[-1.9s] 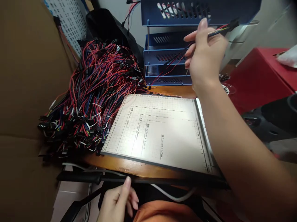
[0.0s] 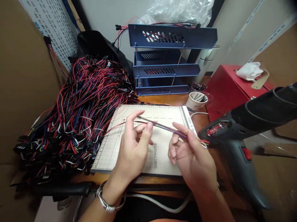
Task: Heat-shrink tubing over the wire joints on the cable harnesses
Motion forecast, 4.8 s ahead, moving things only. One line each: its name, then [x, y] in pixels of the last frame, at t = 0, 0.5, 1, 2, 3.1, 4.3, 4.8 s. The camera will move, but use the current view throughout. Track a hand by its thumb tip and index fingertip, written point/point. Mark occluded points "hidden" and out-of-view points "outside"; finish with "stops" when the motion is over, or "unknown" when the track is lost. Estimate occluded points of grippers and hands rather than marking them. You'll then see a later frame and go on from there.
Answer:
multicolored cable harness with black connectors: [151, 123] [144, 132] [150, 134] [144, 137] [150, 130] [138, 135] [140, 135]
left hand: [150, 123]/[144, 115] [155, 140]/[154, 135] [158, 148]/[153, 130] [163, 143]/[160, 146] [149, 141]/[140, 123] [157, 150]/[162, 152] [158, 150]/[162, 156]
right hand: [187, 129]/[174, 125] [167, 137]/[166, 132] [168, 145]/[166, 144] [167, 146]/[165, 148] [189, 153]/[185, 155] [168, 150]/[166, 147] [166, 151]/[165, 152]

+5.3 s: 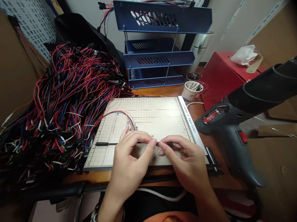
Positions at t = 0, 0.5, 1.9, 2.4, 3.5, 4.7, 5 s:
left hand: [153, 140]/[154, 147] [154, 143]/[154, 150] [154, 142]/[157, 146] [152, 138]/[157, 142] [153, 139]/[158, 144] [151, 138]/[155, 144] [151, 137]/[154, 144]

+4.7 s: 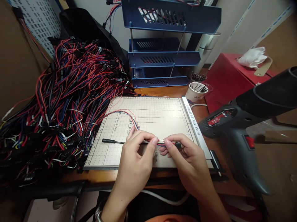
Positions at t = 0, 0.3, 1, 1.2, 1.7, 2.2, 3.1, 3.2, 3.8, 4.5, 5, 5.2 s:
multicolored cable harness with black connectors: [137, 127] [137, 127] [137, 127] [137, 127] [137, 126] [138, 126] [141, 130] stops
left hand: [155, 139]/[159, 145] [155, 138]/[158, 145] [154, 138]/[158, 146] [154, 138]/[157, 145] [155, 138]/[159, 144] [157, 139]/[160, 144] [156, 145]/[161, 150] [155, 145]/[161, 151] [156, 145]/[161, 148] [152, 145]/[159, 147] stops
right hand: [165, 141]/[162, 146] [165, 140]/[162, 145] [165, 139]/[161, 146] [166, 138]/[163, 146] [165, 140]/[162, 145] [167, 142]/[165, 145] [167, 146]/[164, 152] [167, 146]/[164, 151] [165, 146]/[163, 147] [163, 146]/[160, 148] [164, 145]/[161, 147] [164, 144]/[162, 146]

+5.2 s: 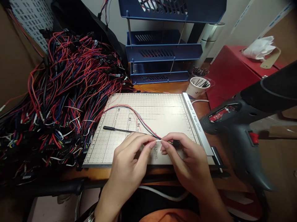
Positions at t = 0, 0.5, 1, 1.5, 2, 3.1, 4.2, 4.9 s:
multicolored cable harness with black connectors: [142, 125] [142, 125] [142, 125] [142, 126] [143, 128] [143, 127] [143, 127] [131, 130]
left hand: [151, 142]/[157, 143] [149, 143]/[158, 144] [150, 146]/[158, 145] [150, 148]/[158, 148] [152, 154]/[159, 156] [151, 153]/[161, 155] [152, 152]/[162, 153] [158, 145]/[169, 137]
right hand: [164, 141]/[161, 143] [165, 143]/[161, 146] [164, 144]/[161, 147] [164, 146]/[161, 151] [165, 154]/[164, 155] [165, 153]/[165, 157] [166, 151]/[165, 153] [173, 136]/[171, 138]

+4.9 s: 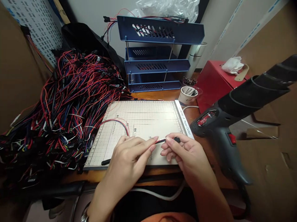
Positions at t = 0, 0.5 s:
left hand: [151, 147]/[160, 139] [149, 142]/[154, 139]
right hand: [162, 138]/[163, 141] [240, 135]/[239, 130]

